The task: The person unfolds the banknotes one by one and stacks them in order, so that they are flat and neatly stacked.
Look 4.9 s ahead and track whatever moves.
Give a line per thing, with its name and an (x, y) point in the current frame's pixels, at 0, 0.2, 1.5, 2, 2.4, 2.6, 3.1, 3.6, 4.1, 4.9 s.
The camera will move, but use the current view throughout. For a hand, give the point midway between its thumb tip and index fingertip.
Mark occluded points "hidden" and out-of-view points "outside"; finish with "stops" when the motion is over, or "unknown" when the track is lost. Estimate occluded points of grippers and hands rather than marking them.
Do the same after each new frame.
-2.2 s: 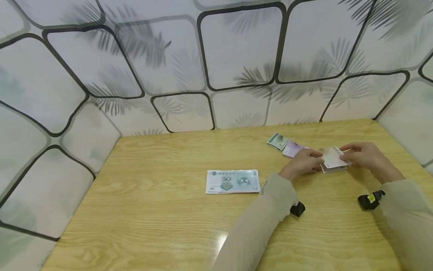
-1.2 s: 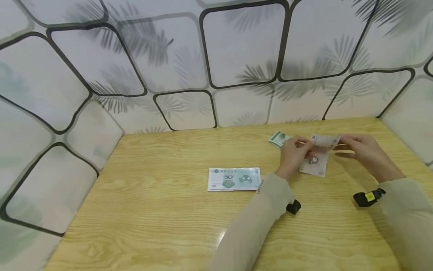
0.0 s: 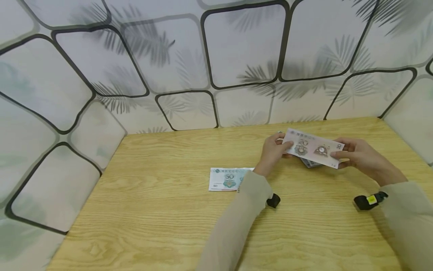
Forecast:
pinkish-brown 20 banknote: (313, 148) (311, 147) (297, 151) (289, 153) (285, 155) (283, 155) (276, 155) (270, 157) (264, 159) (251, 163)
left hand: (292, 140) (287, 138) (268, 144) (261, 146) (257, 149) (254, 149) (248, 149) (242, 152) (237, 154) (226, 157)
right hand: (327, 150) (329, 149) (324, 149) (316, 153) (312, 153) (310, 153) (303, 155) (296, 156) (289, 155) (276, 159)

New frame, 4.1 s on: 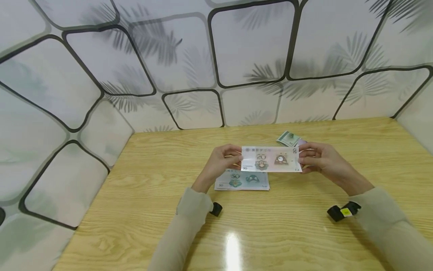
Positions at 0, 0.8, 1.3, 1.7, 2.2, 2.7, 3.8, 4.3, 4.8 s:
pinkish-brown 20 banknote: (271, 159) (258, 163) (250, 166) (247, 167) (244, 172) (242, 176) (247, 179) stops
left hand: (243, 154) (232, 157) (226, 157) (223, 159) (221, 162) (221, 163) (232, 153) (250, 153) (260, 152)
right hand: (297, 156) (283, 160) (275, 164) (270, 163) (265, 165) (263, 166) (291, 148) (314, 143) (329, 142)

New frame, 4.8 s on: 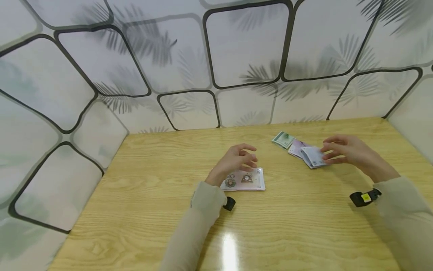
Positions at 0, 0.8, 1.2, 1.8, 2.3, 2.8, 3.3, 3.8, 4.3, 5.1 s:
blue 10 banknote: (315, 157) (315, 157) (315, 157) (315, 157) (315, 157) (316, 157) (315, 155) (321, 159) (322, 170) (313, 158)
left hand: (256, 153) (270, 152) (278, 155) (289, 155) (295, 157) (301, 157) (306, 158) (302, 152) (307, 154) (287, 151)
right hand: (323, 143) (331, 145) (331, 146) (330, 148) (327, 150) (320, 148) (314, 154) (318, 153) (312, 157) (320, 154)

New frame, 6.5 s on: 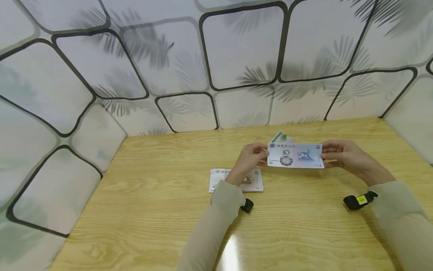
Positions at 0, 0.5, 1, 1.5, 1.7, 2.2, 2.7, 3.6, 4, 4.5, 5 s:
blue 10 banknote: (295, 156) (293, 156) (287, 156) (283, 157) (281, 158) (276, 158) (267, 160) (259, 163) (251, 165) (241, 167) (241, 168)
left hand: (269, 151) (265, 152) (260, 152) (255, 154) (254, 155) (249, 154) (242, 155) (233, 159) (225, 160) (217, 161) (217, 163)
right hand: (318, 153) (315, 153) (310, 154) (306, 155) (305, 156) (300, 156) (293, 157) (282, 159) (274, 159) (264, 161) (261, 160)

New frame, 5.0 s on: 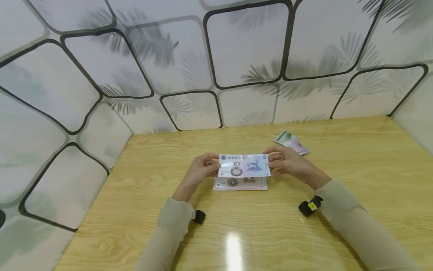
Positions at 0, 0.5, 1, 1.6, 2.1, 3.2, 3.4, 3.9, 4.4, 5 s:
blue 10 banknote: (244, 166) (240, 170) (242, 175) (227, 178) stops
left hand: (221, 161) (218, 165) (219, 168) (211, 165) (211, 163) (250, 144) (256, 141) (268, 141) (277, 144) (286, 145)
right hand: (265, 159) (261, 164) (262, 168) (266, 163) (275, 153) (315, 137) (314, 136) (312, 137) (312, 138) (309, 140)

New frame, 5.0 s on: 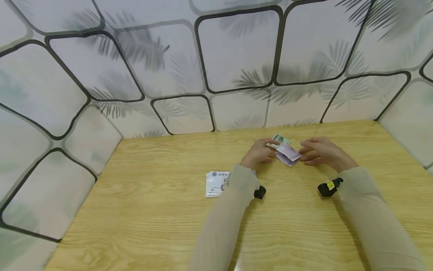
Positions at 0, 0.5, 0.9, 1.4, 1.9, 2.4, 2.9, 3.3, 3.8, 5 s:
purple 5 banknote: (288, 154) (291, 158) (294, 159) (294, 150) (290, 149) (286, 148) (281, 148) (274, 149) (269, 148) (260, 154)
left hand: (278, 149) (285, 153) (281, 147) (274, 143) (269, 143) (263, 143) (258, 143) (252, 144) (248, 145) (238, 150)
right hand: (300, 144) (299, 147) (301, 143) (303, 149) (307, 148) (306, 146) (303, 146) (297, 147) (293, 148) (283, 151)

